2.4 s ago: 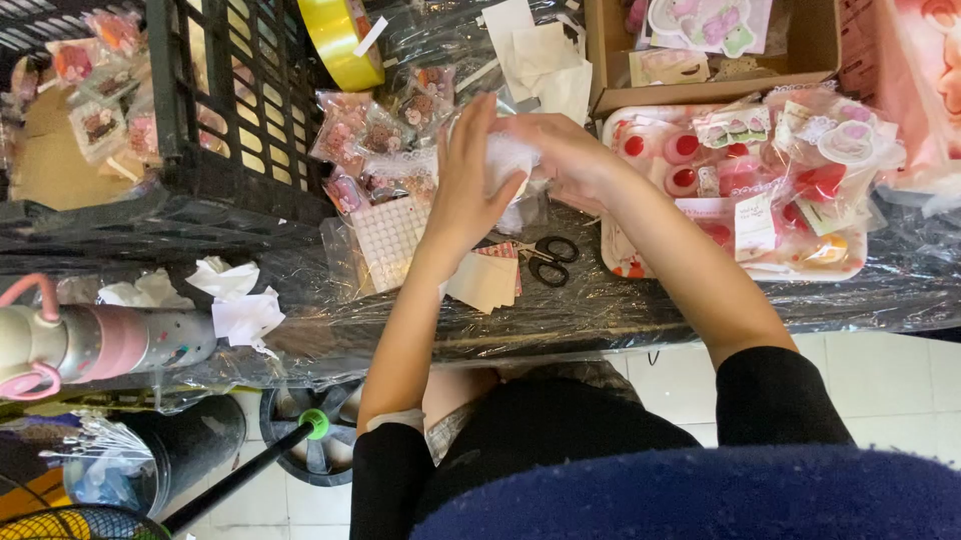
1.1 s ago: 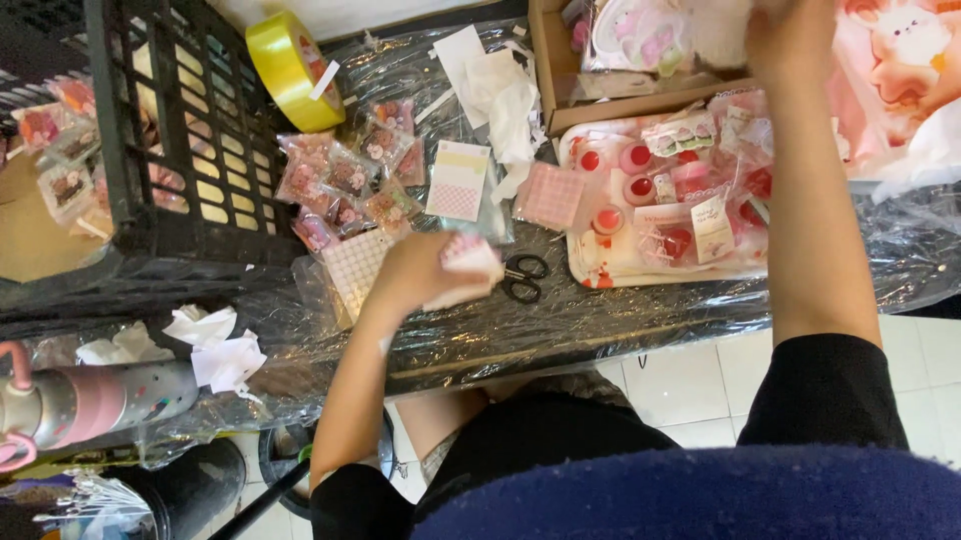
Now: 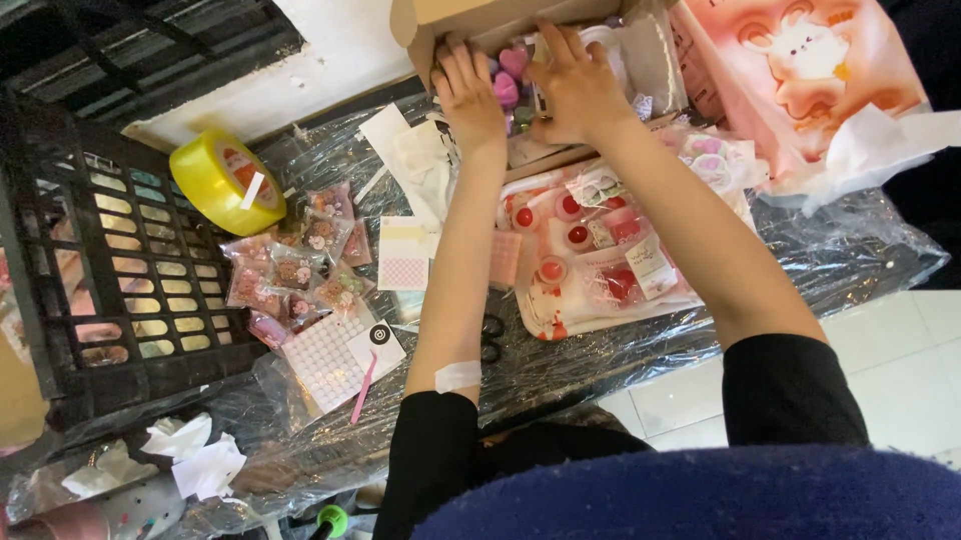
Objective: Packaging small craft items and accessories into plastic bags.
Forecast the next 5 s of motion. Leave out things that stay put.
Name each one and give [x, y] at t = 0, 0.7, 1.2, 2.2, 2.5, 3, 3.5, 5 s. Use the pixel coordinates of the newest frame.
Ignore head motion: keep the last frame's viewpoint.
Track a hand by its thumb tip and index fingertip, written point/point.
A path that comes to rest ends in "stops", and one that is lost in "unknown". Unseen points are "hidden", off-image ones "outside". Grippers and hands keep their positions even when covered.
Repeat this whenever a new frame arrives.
pink heart-shaped container: [506, 90] [506, 90] [506, 90] [499, 103] [455, 157] [355, 255] [390, 261] [364, 264]
white tissue: [431, 162] [431, 162] [431, 162] [431, 162] [431, 162] [422, 178] [390, 235] [389, 248]
left hand: [478, 88]/[463, 48] [489, 119]/[493, 98] [493, 92]/[492, 90] [494, 114]/[490, 69] [458, 172]/[435, 120] [370, 263]/[338, 235] [394, 271]/[376, 241] [389, 271]/[358, 253]
right hand: [537, 128]/[529, 75] [537, 119]/[540, 91] [602, 42]/[595, 7] [541, 127]/[531, 101] [516, 156]/[512, 135] [447, 186]/[447, 170] [406, 254]/[390, 238] [394, 251]/[393, 245]

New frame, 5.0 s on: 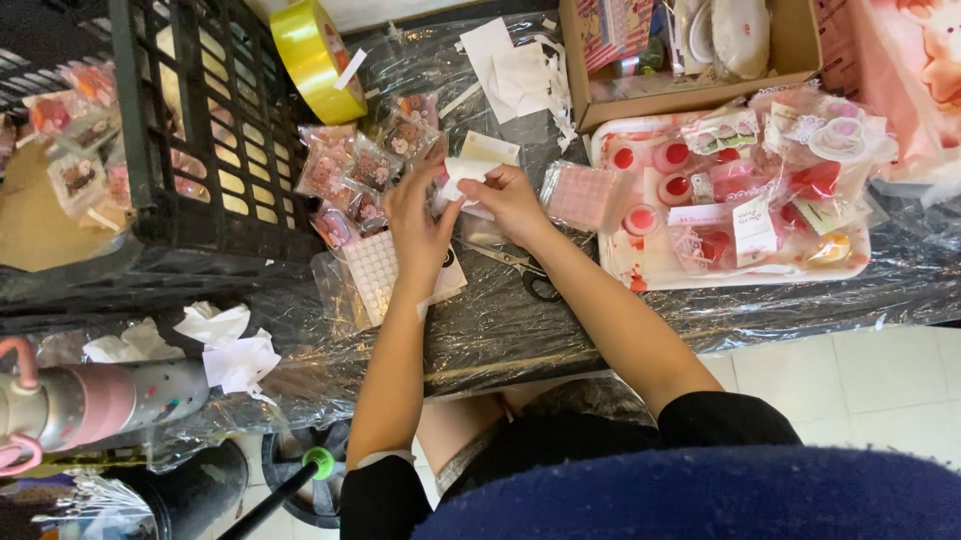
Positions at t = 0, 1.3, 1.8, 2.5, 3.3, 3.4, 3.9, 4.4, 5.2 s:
pink heart-shaped container: [446, 180] [467, 186] [453, 193] [448, 173] [441, 175] [442, 184] [450, 191] [437, 179] [446, 181]
white tissue: [466, 175] [455, 172] [449, 169] [458, 155] [460, 170] [459, 170] [459, 164] [456, 172] [464, 164]
left hand: [465, 196]/[441, 168] [482, 204]/[446, 170] [459, 187]/[434, 168] [445, 187]/[433, 171] [453, 194]/[434, 165] [453, 197]/[439, 171] [469, 201]/[443, 171] [456, 194]/[435, 166] [461, 196]/[444, 166]
right hand: [467, 182]/[465, 177] [475, 164]/[457, 154] [472, 175]/[445, 166] [454, 190]/[445, 167] [463, 175]/[458, 155] [461, 176]/[451, 156] [473, 171]/[456, 163] [461, 183]/[446, 177] [466, 181]/[458, 161]

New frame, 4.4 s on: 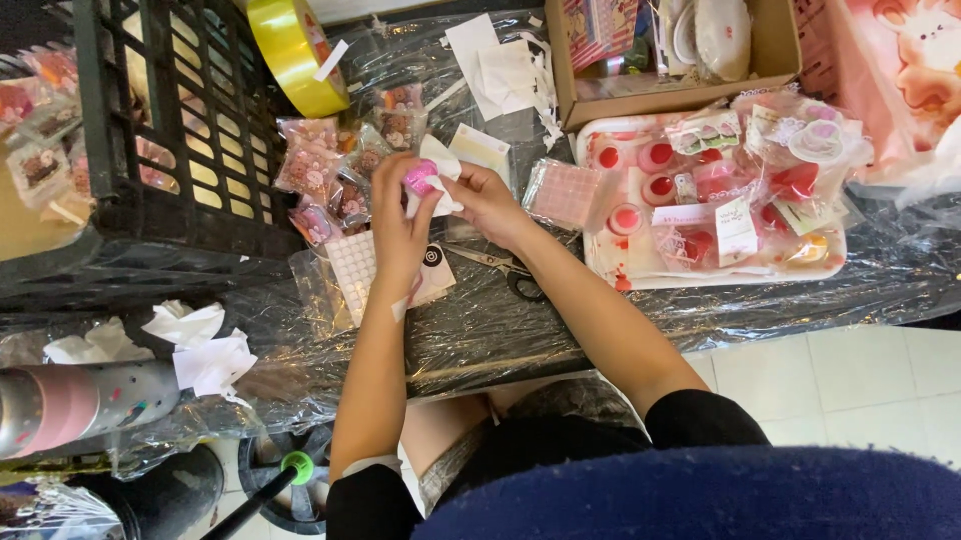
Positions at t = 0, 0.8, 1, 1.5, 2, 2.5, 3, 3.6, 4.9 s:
pink heart-shaped container: [420, 175] [430, 178] [429, 179] [437, 172] [425, 173] [426, 172] [438, 181] [528, 230] [425, 181]
white tissue: [440, 170] [448, 161] [448, 162] [456, 161] [514, 100] [497, 56] [478, 77] stops
packet of grid-patterned sheets: [566, 193] [566, 193] [566, 193] [566, 193] [566, 193] [566, 193] [544, 197] [522, 188] hidden
left hand: [440, 191]/[418, 162] [445, 193]/[428, 162] [444, 192]/[426, 162] [450, 196]/[425, 164] [434, 185]/[422, 161] [438, 186]/[420, 163] [446, 194]/[425, 159] [528, 244]/[528, 218] [402, 177]/[435, 151]
right hand: [446, 180]/[430, 174] [450, 178]/[442, 158] [449, 178]/[442, 161] [453, 177]/[448, 162] [542, 122]/[543, 98] [515, 80]/[511, 47] [553, 175]/[547, 150] [532, 149]/[542, 142] [519, 157]/[526, 149]

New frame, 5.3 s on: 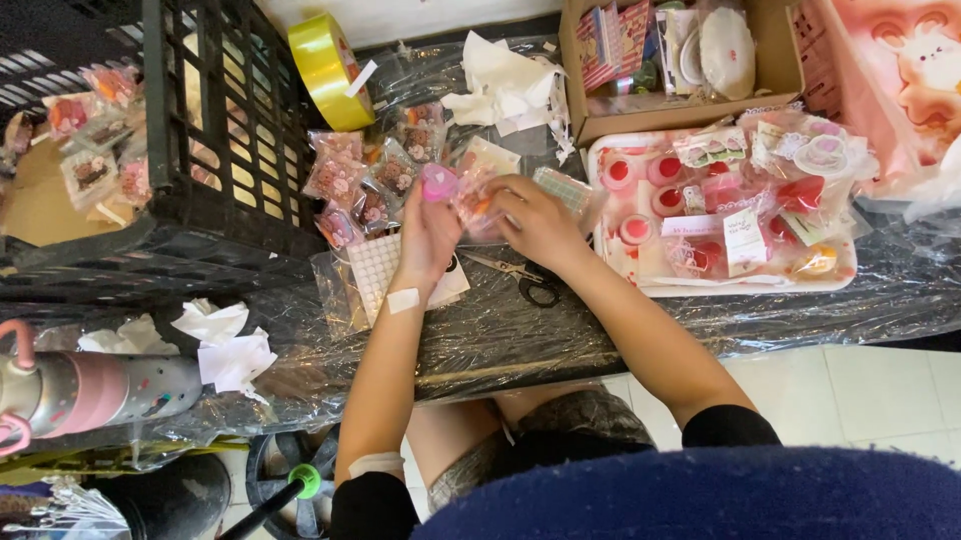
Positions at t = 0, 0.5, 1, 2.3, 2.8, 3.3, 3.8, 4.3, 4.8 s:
pink heart-shaped container: [438, 183] [471, 193] [527, 157] [497, 186] [499, 188] [499, 179] [501, 194] [497, 185] [502, 184]
small clear bag of craft pieces: [478, 202] [480, 222] [473, 209] [482, 224] [478, 224] [482, 227] [480, 228] [471, 226] [480, 220]
left hand: [417, 175]/[453, 150] [463, 196]/[475, 179] [466, 195]/[401, 148] [486, 210]/[466, 167] [481, 205]/[464, 168] [484, 206]/[476, 174] [488, 208]/[473, 184] [460, 193]/[474, 190] [473, 204]/[476, 211]
right hand: [498, 216]/[499, 210] [480, 214]/[489, 173] [513, 179]/[525, 143] [518, 176]/[493, 169] [520, 175]/[498, 169] [518, 178]/[504, 162] [518, 182]/[501, 178] [515, 181]/[502, 170] [522, 173]/[505, 167]

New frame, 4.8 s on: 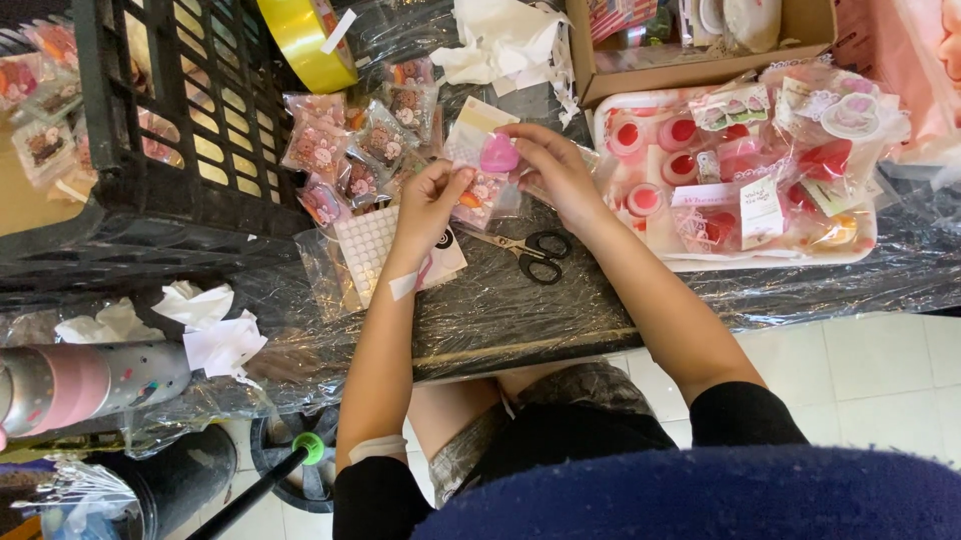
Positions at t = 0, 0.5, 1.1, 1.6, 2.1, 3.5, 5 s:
pink heart-shaped container: [499, 153] [494, 155] [473, 178] [485, 175] [488, 174] [479, 172] [482, 163]
small clear bag of craft pieces: [476, 192] [476, 196] [471, 189] [486, 188] [488, 180] [479, 177] [483, 166]
left hand: [468, 175]/[472, 183] [468, 169]/[476, 175] [459, 163]/[467, 153] [470, 173]/[475, 160] [466, 167]/[465, 146] [470, 179]/[458, 179] [471, 192]/[465, 164]
right hand: [521, 141]/[502, 134] [512, 157]/[495, 141] [493, 174]/[486, 160] [495, 175]/[499, 160] [507, 159]/[510, 153] [498, 180]/[504, 174] [500, 192]/[495, 161]

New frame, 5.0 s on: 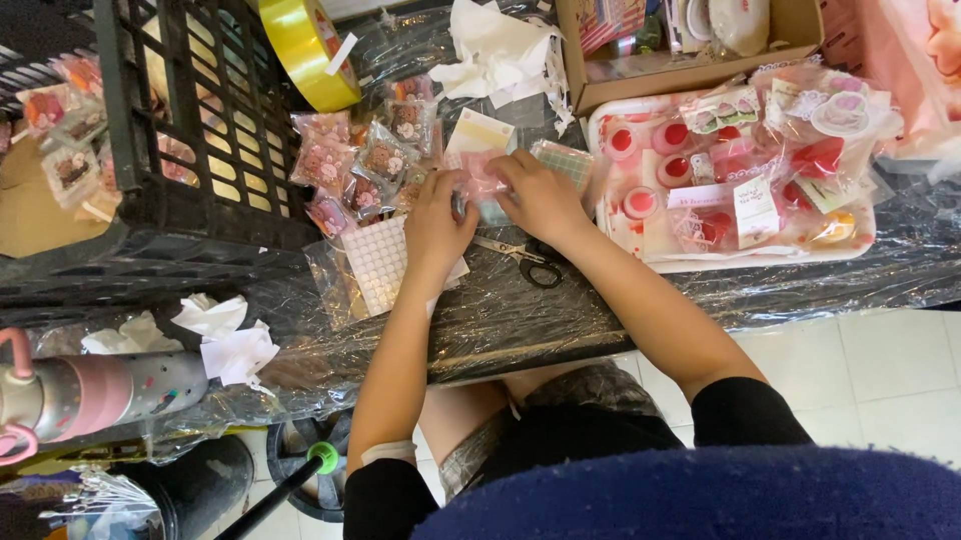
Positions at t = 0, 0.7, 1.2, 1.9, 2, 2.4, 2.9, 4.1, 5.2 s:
pink heart-shaped container: [480, 175] [476, 169] [456, 164] [409, 150] [402, 148] [373, 140] stops
white tissue: [493, 54] [493, 54] [493, 54] [493, 54] [493, 54] [493, 54] [493, 54] [493, 54] [476, 148]
small clear bag of craft pieces: [480, 179] [480, 177] [464, 169] [379, 149] stops
lilac heart-shaped container: hidden hidden hidden hidden hidden hidden hidden [502, 126] [438, 163]
left hand: [470, 204]/[464, 177] [469, 180]/[454, 149] [457, 179]/[450, 153] [379, 167]/[353, 122] [387, 171]/[370, 124] [451, 170]/[453, 156] [478, 182]/[478, 172] [463, 181]/[462, 154] [454, 182]/[410, 135]
right hand: [498, 202]/[492, 174] [490, 177]/[495, 139] [492, 175]/[499, 136] [485, 202]/[479, 176] [487, 201]/[481, 172] [635, 73]/[637, 52] [624, 50]/[624, 35] [518, 127]/[512, 116] [475, 174]/[466, 157]

